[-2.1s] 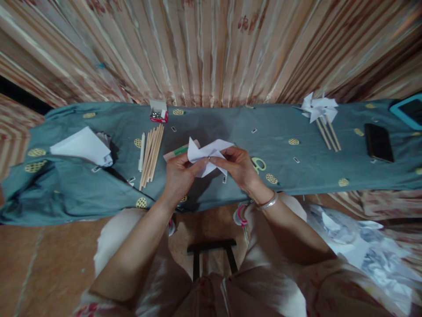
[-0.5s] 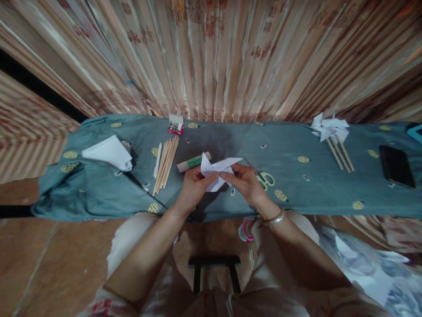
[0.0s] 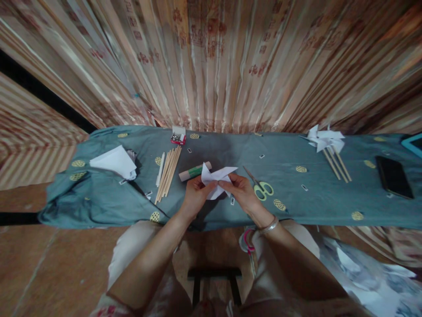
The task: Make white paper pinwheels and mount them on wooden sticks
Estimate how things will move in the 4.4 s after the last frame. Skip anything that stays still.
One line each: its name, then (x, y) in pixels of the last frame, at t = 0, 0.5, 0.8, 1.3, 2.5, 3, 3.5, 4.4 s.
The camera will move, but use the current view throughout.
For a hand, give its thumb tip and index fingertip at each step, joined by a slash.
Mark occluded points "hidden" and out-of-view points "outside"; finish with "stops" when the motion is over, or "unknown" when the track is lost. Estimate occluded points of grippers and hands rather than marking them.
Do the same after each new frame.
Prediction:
white paper pinwheel: (217, 181) (218, 179) (223, 177) (228, 176) (228, 175) (230, 180) (223, 224) (224, 215)
green and white glue stick: (194, 172) (194, 172) (197, 170) (193, 162) stops
wooden stick: hidden hidden hidden hidden hidden (185, 184) (215, 229) (215, 230)
left hand: (222, 181)/(218, 181) (211, 174)/(214, 178) (195, 174)/(195, 165) (194, 167)/(191, 161) (178, 167)/(177, 169) (187, 179)/(185, 182) (219, 225)/(216, 232) (217, 231)/(216, 231)
right hand: (218, 182)/(217, 180) (221, 179)/(221, 178) (226, 176)/(226, 176) (230, 176)/(229, 175) (230, 176)/(229, 175) (232, 182)/(230, 179) (229, 221)/(225, 222) (229, 212)/(225, 214)

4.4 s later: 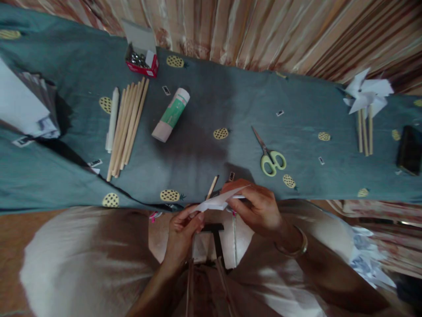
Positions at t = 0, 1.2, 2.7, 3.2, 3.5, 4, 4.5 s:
white paper pinwheel: (219, 201) (211, 198) (209, 181) (209, 186) stops
wooden stick: (202, 211) (207, 212) (208, 226) (211, 235) (211, 235) (212, 232) (210, 238)
left hand: (206, 214)/(204, 212) (209, 215)/(206, 213) (218, 225)/(211, 215) (221, 234)/(217, 218) (222, 236)/(216, 218) (222, 233)/(215, 216) (222, 238)/(214, 219)
right hand: (227, 196)/(220, 198) (227, 198)/(216, 192) (214, 181)/(218, 182) (210, 191)/(218, 185) (209, 190)/(218, 184) (207, 192)/(215, 181) (208, 194)/(215, 181)

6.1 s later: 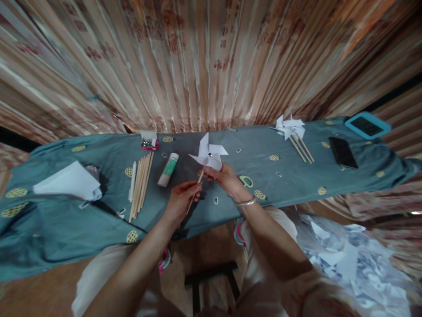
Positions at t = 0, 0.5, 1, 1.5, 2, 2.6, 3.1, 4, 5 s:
white paper pinwheel: (209, 154) (209, 155) (205, 152) (202, 149) (203, 150) (206, 152) (208, 153) (203, 151) (202, 151)
right hand: (203, 168)/(203, 168) (229, 150)/(229, 147) (219, 153)/(220, 159) (209, 162)/(214, 170) (203, 168)/(208, 177) (229, 150)/(231, 162) (222, 154)/(222, 159) (210, 165)/(215, 169) (218, 166)/(218, 173)

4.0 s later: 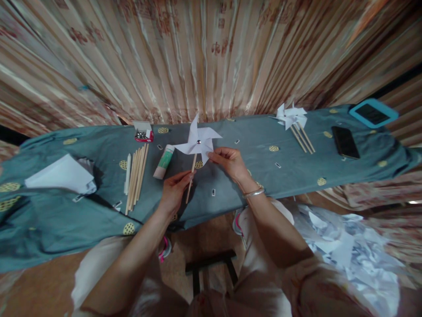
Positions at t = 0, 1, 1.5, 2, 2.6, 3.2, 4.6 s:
white paper pinwheel: (198, 142) (197, 141) (207, 146) (204, 144) (202, 143) (201, 142) (211, 149)
wooden stick: (192, 173) (191, 173) (195, 178) (194, 176) (193, 175) (193, 174) (197, 180)
left hand: (197, 174)/(194, 171) (196, 173)/(193, 170) (201, 177)/(198, 175) (200, 176)/(197, 173) (198, 175)/(195, 173) (197, 174)/(195, 172) (201, 179)/(201, 177)
right hand: (205, 156)/(211, 160) (213, 157)/(214, 165) (219, 144)/(221, 151) (217, 147)/(219, 152) (210, 153)/(213, 156) (205, 157)/(210, 159) (217, 148)/(213, 146)

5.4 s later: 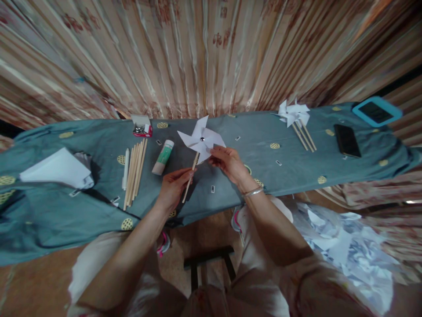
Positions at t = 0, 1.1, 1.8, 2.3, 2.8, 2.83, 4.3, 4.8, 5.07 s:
right hand: (208, 150)/(211, 153) (219, 139)/(217, 143) (217, 142)/(217, 139) (227, 133)/(224, 138) (221, 138)/(224, 139) (221, 138)/(224, 140) (199, 160)/(202, 161) (195, 161)/(198, 163) (196, 160)/(198, 163)

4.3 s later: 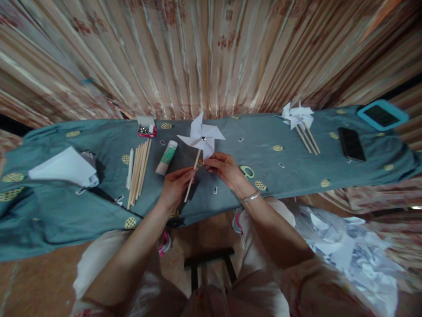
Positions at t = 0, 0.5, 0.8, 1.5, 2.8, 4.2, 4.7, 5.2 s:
white paper pinwheel: (203, 138) (205, 139) (205, 139) (210, 142) (205, 139) (193, 133) (186, 131) (218, 124)
wooden stick: (194, 171) (195, 172) (196, 172) (197, 174) (195, 171) (189, 168) (187, 167) (215, 159)
left hand: (199, 171)/(196, 169) (201, 172)/(199, 170) (200, 172)/(198, 170) (202, 174)/(201, 173) (200, 171)/(198, 169) (193, 168)/(191, 166) (190, 167)/(190, 164) (193, 168)/(193, 165)
right hand: (202, 161)/(205, 162) (199, 162)/(201, 164) (200, 161)/(201, 164) (228, 139)/(230, 144) (209, 154)/(215, 160) (188, 175)/(193, 179) (182, 181)/(189, 182) (209, 169)/(212, 175)

